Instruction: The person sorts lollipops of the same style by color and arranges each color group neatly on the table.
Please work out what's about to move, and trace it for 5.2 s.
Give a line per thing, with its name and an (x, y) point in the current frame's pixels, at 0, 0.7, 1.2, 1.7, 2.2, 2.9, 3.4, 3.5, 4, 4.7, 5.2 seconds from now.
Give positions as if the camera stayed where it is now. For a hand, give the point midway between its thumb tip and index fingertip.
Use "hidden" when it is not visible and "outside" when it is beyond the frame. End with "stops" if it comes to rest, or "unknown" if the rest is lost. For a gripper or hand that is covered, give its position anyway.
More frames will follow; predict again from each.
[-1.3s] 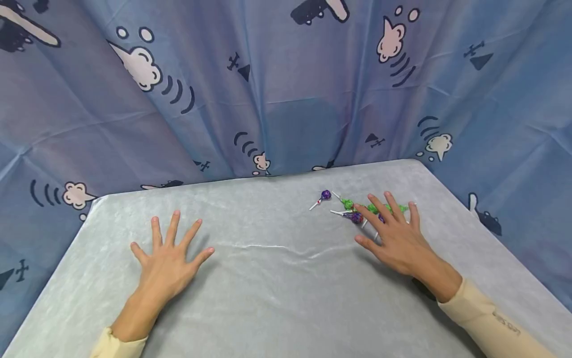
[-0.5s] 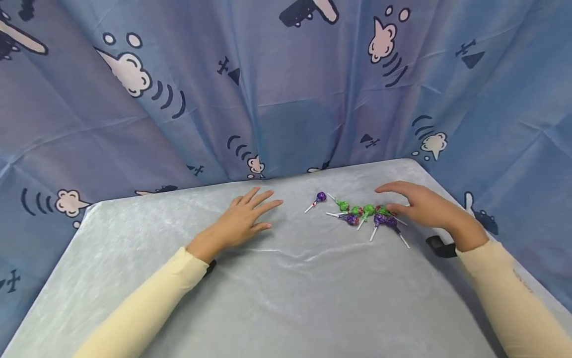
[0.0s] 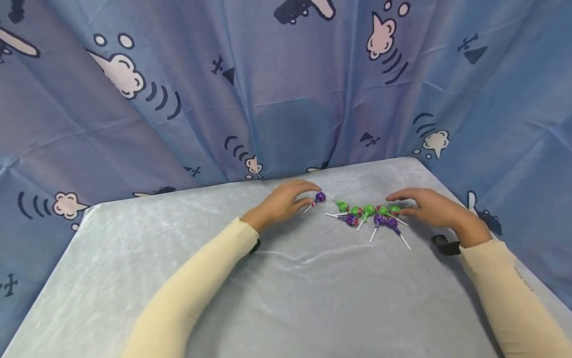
green lollipop: (341, 204) (343, 205) (343, 199) (328, 187) (286, 201) (235, 216) (215, 235) (212, 236) (207, 238) stops
left hand: (326, 195) (355, 208) (355, 202) (341, 190) (300, 200) (249, 217) (227, 228) (226, 229) (220, 228) stops

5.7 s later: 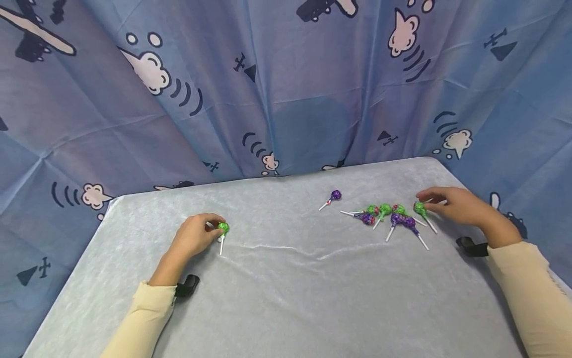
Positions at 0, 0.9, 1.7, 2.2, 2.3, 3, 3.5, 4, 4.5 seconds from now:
green lollipop: (422, 212) (415, 212) (419, 206) (405, 198) (398, 197) (290, 226) (290, 226) (250, 207) (242, 227)
right hand: (427, 202) (419, 209) (420, 200) (408, 193) (400, 192) (350, 205) (278, 209) (260, 204) (251, 222)

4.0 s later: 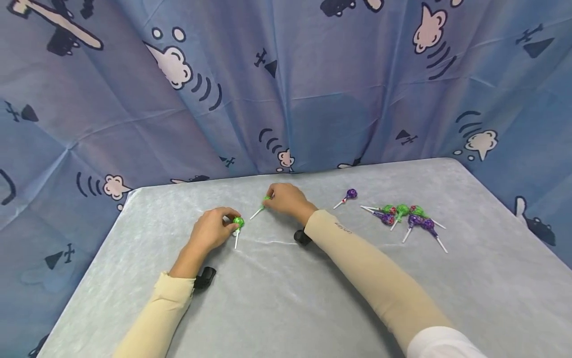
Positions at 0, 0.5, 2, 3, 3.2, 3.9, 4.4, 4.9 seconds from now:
green lollipop: (265, 204) (257, 223) (255, 231) stops
right hand: (275, 201) (266, 218) (379, 196) (421, 210) (421, 212) (424, 205) stops

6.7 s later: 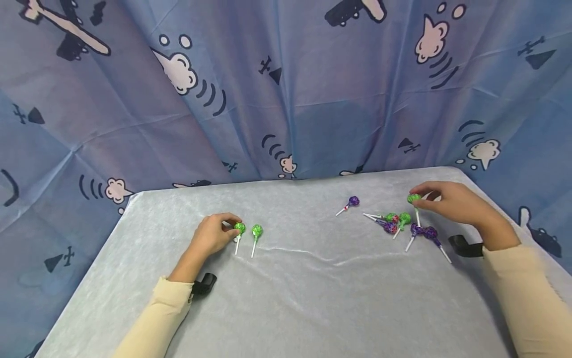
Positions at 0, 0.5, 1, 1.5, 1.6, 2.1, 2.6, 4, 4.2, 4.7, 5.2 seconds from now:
green lollipop: (415, 204) (383, 203) (354, 211) (331, 218) (326, 218) (304, 220) (283, 221) (276, 237) stops
right hand: (418, 199) (391, 197) (364, 205) (340, 212) (335, 213) (313, 214) (293, 216) (285, 232) (285, 232) (285, 232) (296, 221)

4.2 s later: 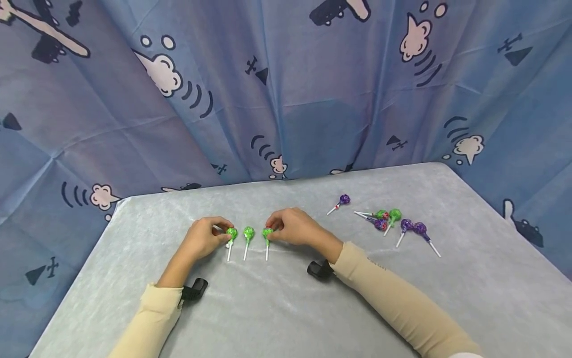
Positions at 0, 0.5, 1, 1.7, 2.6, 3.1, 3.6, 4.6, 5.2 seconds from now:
right hand: (277, 233) (276, 233) (287, 222) (353, 199) (403, 205) (403, 215) (401, 211) (401, 210) (402, 202)

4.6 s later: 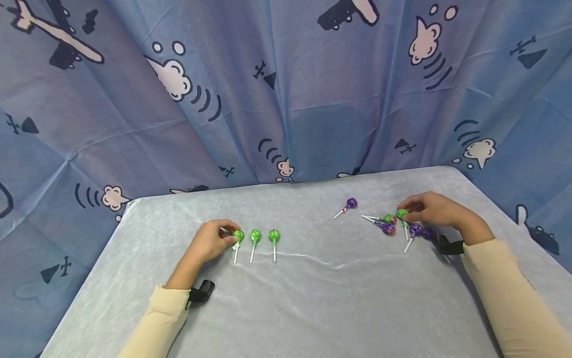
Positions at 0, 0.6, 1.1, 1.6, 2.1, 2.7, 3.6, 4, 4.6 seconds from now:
green lollipop: (403, 218) (405, 211) (403, 208) (384, 207) (355, 214) (330, 222) (292, 234) (289, 239) (290, 238)
right hand: (409, 214) (410, 206) (408, 204) (390, 202) (361, 208) (337, 217) (300, 228) (296, 234) (297, 234)

